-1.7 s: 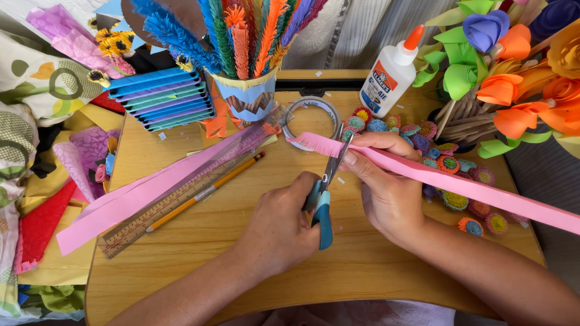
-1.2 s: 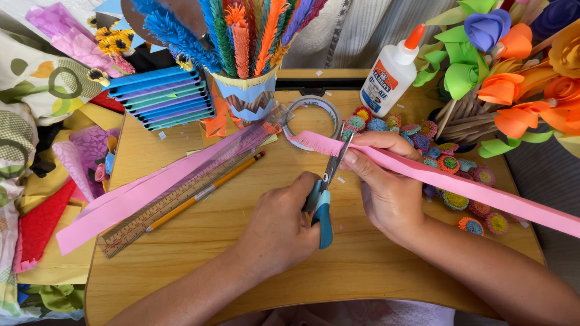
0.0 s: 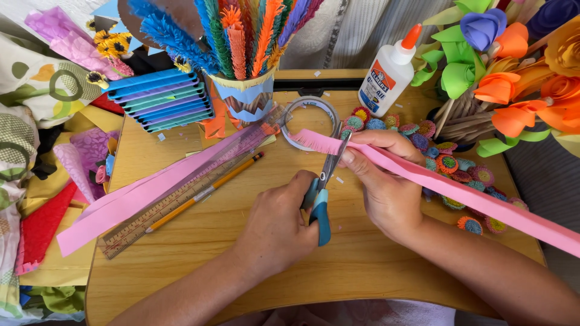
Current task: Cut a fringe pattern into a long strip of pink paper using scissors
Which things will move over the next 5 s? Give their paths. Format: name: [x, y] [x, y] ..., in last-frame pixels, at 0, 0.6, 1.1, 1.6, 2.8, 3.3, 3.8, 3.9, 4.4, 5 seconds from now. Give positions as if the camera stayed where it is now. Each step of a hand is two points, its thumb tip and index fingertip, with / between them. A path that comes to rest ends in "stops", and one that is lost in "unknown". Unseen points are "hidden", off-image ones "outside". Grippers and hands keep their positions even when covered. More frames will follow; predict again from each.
teal-handled scissors: [322, 184] [321, 184] [324, 183] [323, 182] [314, 182] [312, 222] [307, 227] stops
long fringed pink paper strip: [432, 181] [432, 182] [433, 181] [433, 181] [443, 169] [452, 138] [422, 164] [419, 172] [413, 166] [411, 158]
left hand: [332, 222]/[312, 198] [339, 228]/[314, 199] [339, 227]/[314, 200] [341, 228]/[313, 201] [312, 217]/[302, 190] [281, 240]/[276, 228] [266, 173]/[275, 149] [275, 171]/[293, 165] [280, 180]/[297, 150] [271, 169]/[273, 157]
right hand: [343, 154]/[352, 141] [343, 155]/[354, 143] [347, 154]/[357, 139] [345, 153]/[356, 140] [357, 138]/[366, 121] [365, 132]/[371, 122] [335, 188]/[340, 180] [330, 191]/[335, 183] [337, 177]/[343, 169] [341, 161]/[349, 152]

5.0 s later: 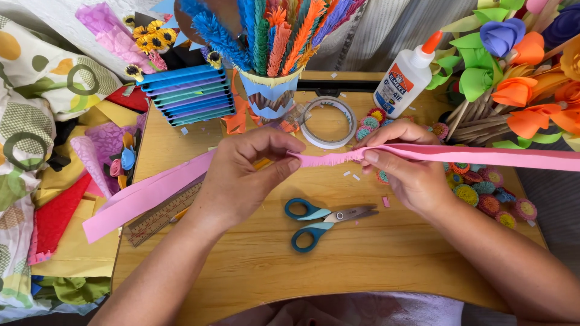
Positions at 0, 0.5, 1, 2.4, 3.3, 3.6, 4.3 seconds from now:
long fringed pink paper strip: [435, 154] [436, 171] [434, 181] [439, 192] [455, 161] [459, 155] [468, 151]
left hand: [300, 162]/[301, 151] [333, 176]/[330, 160] [334, 181]/[334, 179] [327, 190]/[328, 182] [320, 213]/[311, 208] [305, 231]/[304, 218] [298, 232]/[301, 215]
right hand: [365, 157]/[372, 148] [347, 175]/[350, 162] [342, 185]/[339, 174] [361, 183]/[338, 177] [367, 140]/[369, 135] [372, 134]/[377, 127] [380, 130]/[378, 122]

